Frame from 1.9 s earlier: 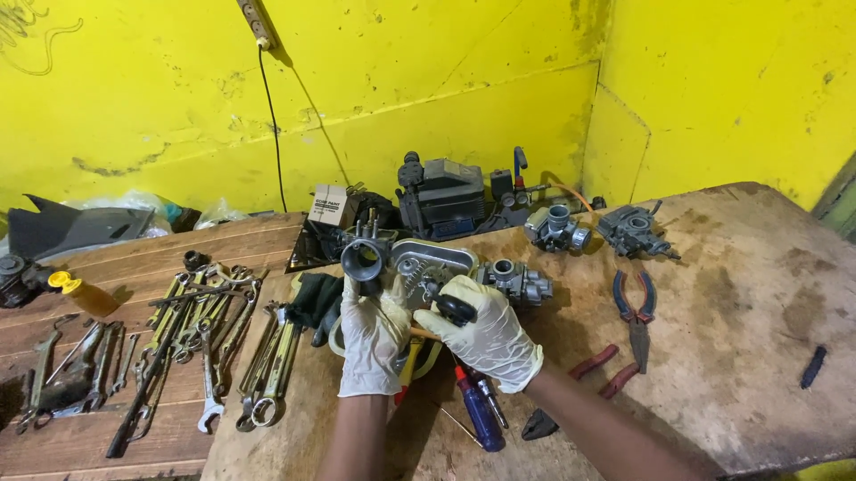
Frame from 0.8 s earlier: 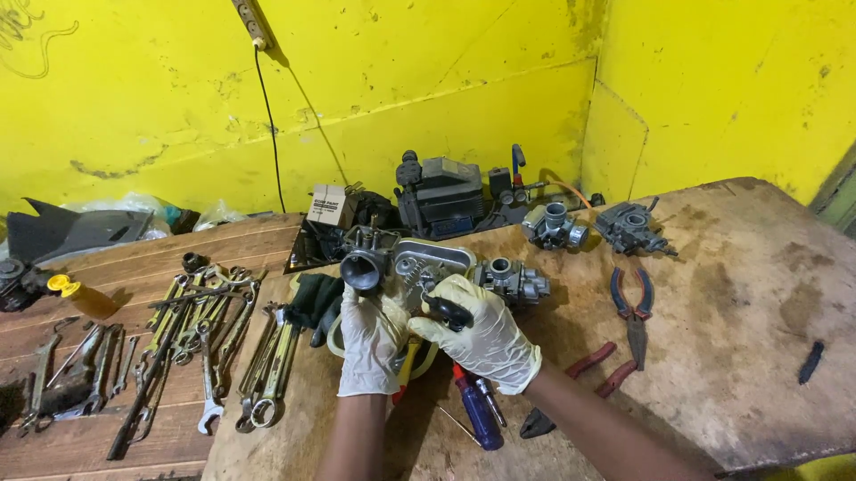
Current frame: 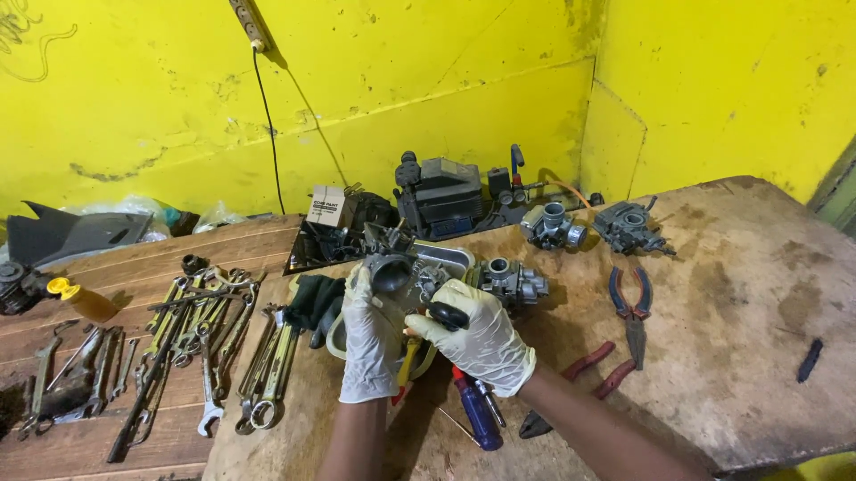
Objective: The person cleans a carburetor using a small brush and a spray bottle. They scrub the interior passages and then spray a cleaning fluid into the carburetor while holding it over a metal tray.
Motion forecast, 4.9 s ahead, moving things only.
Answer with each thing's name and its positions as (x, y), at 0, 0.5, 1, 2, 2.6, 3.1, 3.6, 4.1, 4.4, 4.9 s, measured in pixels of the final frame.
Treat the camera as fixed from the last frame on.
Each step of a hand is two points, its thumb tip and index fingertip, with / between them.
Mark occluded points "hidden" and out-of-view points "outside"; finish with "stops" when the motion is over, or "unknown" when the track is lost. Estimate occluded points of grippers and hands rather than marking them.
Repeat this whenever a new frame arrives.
grey metal carburetor body: (388, 265) (394, 265) (402, 264) (378, 269) (375, 267) (374, 269) (372, 268) (368, 273) (366, 277) (364, 296)
clear spray bottle with black nozzle: (448, 317) (451, 305) (451, 304) (458, 297) (454, 301) (456, 307) (461, 306) (460, 293) (461, 298) (470, 311)
left hand: (370, 259)/(369, 267) (377, 260)/(371, 266) (382, 261)/(377, 266) (369, 271)/(389, 272) (369, 272)/(387, 275) (366, 279)/(389, 273) (364, 276)/(375, 272) stops
right hand: (408, 318)/(431, 316) (411, 301)/(433, 295) (411, 301)/(433, 296) (411, 307)/(423, 291) (406, 313)/(422, 295) (409, 314)/(429, 308) (415, 311)/(439, 313) (417, 299)/(436, 292) (412, 309)/(431, 298) (423, 310)/(448, 315)

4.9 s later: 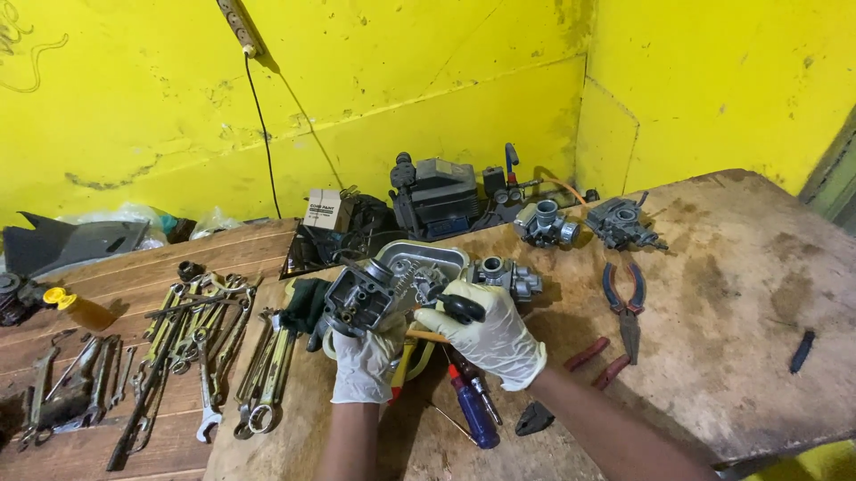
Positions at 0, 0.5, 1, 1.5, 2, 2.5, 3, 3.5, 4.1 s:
grey metal carburetor body: (360, 298) (369, 319) (381, 325) (379, 317) (375, 303) (378, 305) (371, 304) (370, 304) (382, 310)
clear spray bottle with black nozzle: (464, 310) (458, 325) (463, 326) (473, 303) (499, 303) (495, 305) (490, 308) (481, 312) (484, 318)
left hand: (364, 280)/(372, 270) (356, 278)/(363, 269) (361, 282)/(364, 274) (360, 282)/(363, 271) (367, 284)/(354, 271) (368, 287)/(356, 272) (357, 282)/(349, 273) (345, 281)/(335, 280) (351, 277)/(346, 279)
right hand: (417, 310)/(442, 315) (416, 346)/(433, 306) (413, 330)/(440, 317) (433, 314)/(439, 291) (421, 319)/(434, 297) (420, 326)/(426, 308) (417, 337)/(414, 307) (404, 339)/(410, 313) (402, 335)/(415, 316)

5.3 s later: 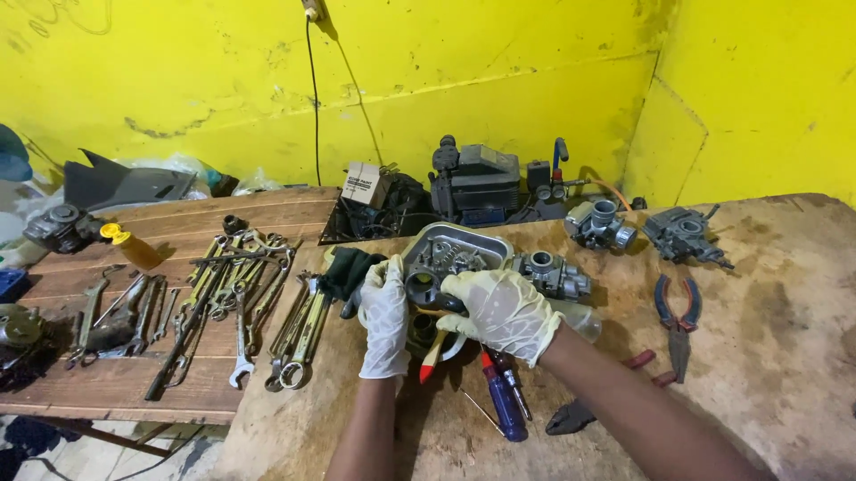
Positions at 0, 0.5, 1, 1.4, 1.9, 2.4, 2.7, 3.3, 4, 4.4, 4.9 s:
clear spray bottle with black nozzle: (522, 314) (519, 308) (524, 306) (536, 305) (544, 299) (549, 300) (548, 299) (546, 298) (540, 301) stops
left hand: (403, 253)/(403, 261) (401, 253)/(402, 264) (405, 257)/(407, 267) (410, 254)/(406, 265) (419, 256)/(406, 265) stops
right hand: (439, 321)/(451, 297) (440, 314)/(448, 293) (447, 318)/(458, 290) (449, 314)/(458, 286) (457, 309)/(473, 293) (458, 319)/(475, 295) (459, 317)/(476, 297) (461, 317)/(474, 293) (454, 323)/(465, 294) (451, 325)/(467, 304) (452, 318)/(465, 296)

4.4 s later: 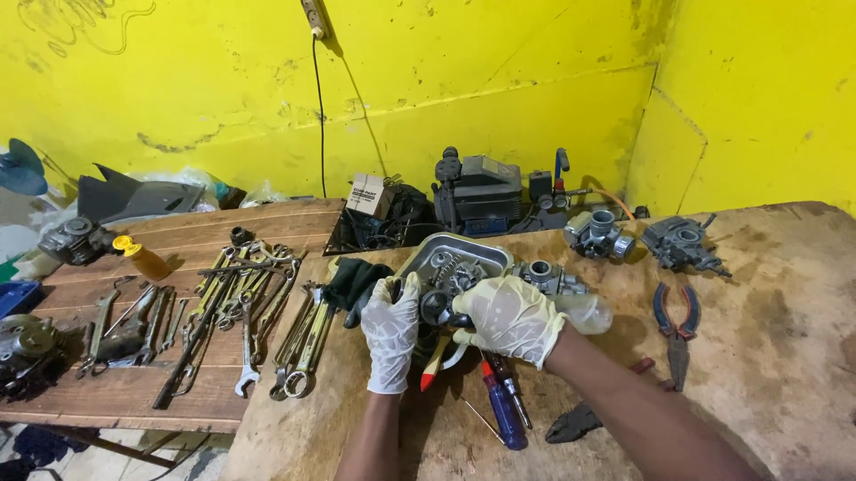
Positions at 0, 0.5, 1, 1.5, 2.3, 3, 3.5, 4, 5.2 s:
left hand: (419, 270)/(405, 277) (421, 270)/(405, 277) (422, 270)/(408, 279) (410, 269)/(405, 280) (418, 270)/(410, 278) (436, 286)/(414, 287) (448, 296)/(422, 290) stops
right hand: (452, 337)/(467, 316) (453, 330)/(466, 308) (450, 328)/(460, 301) (442, 325)/(456, 301) (442, 325)/(453, 301) (442, 333)/(457, 307) (434, 328)/(447, 305) (433, 326)/(444, 302) (440, 325)/(451, 300)

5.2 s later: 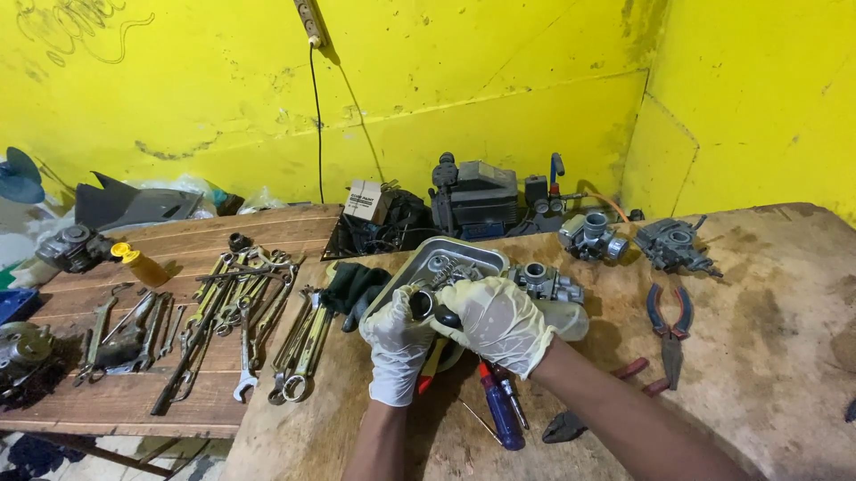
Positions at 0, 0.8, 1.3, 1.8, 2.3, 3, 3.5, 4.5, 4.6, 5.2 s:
left hand: (446, 295)/(420, 295) (443, 294)/(419, 294) (442, 295)/(419, 293) (439, 295)/(419, 291) (446, 298)/(419, 295) (442, 298)/(419, 295) (441, 300)/(416, 295) (424, 330)/(406, 323) (423, 330)/(404, 323) (438, 304)/(416, 293)
right hand: (437, 327)/(448, 302) (435, 329)/(442, 298) (431, 328)/(442, 304) (438, 327)/(448, 304) (434, 327)/(449, 306) (474, 316)/(453, 288) (436, 327)/(449, 308) stops

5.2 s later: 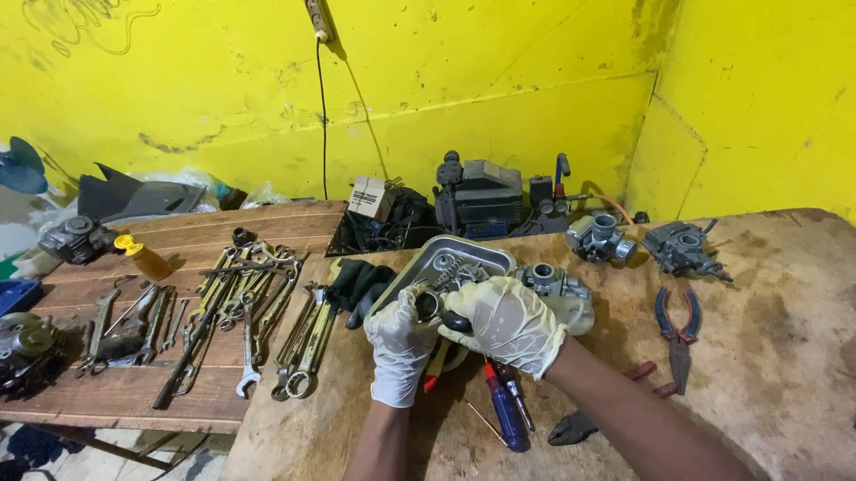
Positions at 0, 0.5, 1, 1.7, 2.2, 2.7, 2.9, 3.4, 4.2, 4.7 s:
clear spray bottle with black nozzle: (520, 318) (521, 321) (520, 321) (523, 322) (523, 324) (525, 315) (532, 311) (539, 307) (530, 314) (528, 310)
left hand: (444, 304)/(422, 292) (443, 301)/(420, 293) (453, 307)/(423, 298) (444, 300)/(422, 296) (443, 305)/(422, 301) (433, 292)/(416, 292) (425, 292)/(408, 292) (420, 294)/(403, 295) (419, 298)/(402, 300) (431, 302)/(414, 300)
right hand: (441, 331)/(456, 310) (438, 330)/(450, 309) (439, 334)/(448, 304) (444, 332)/(453, 306) (441, 330)/(450, 307) (451, 315)/(461, 300) (462, 318)/(470, 303) (465, 316)/(470, 288) (453, 320)/(459, 301) (448, 319)/(465, 303)

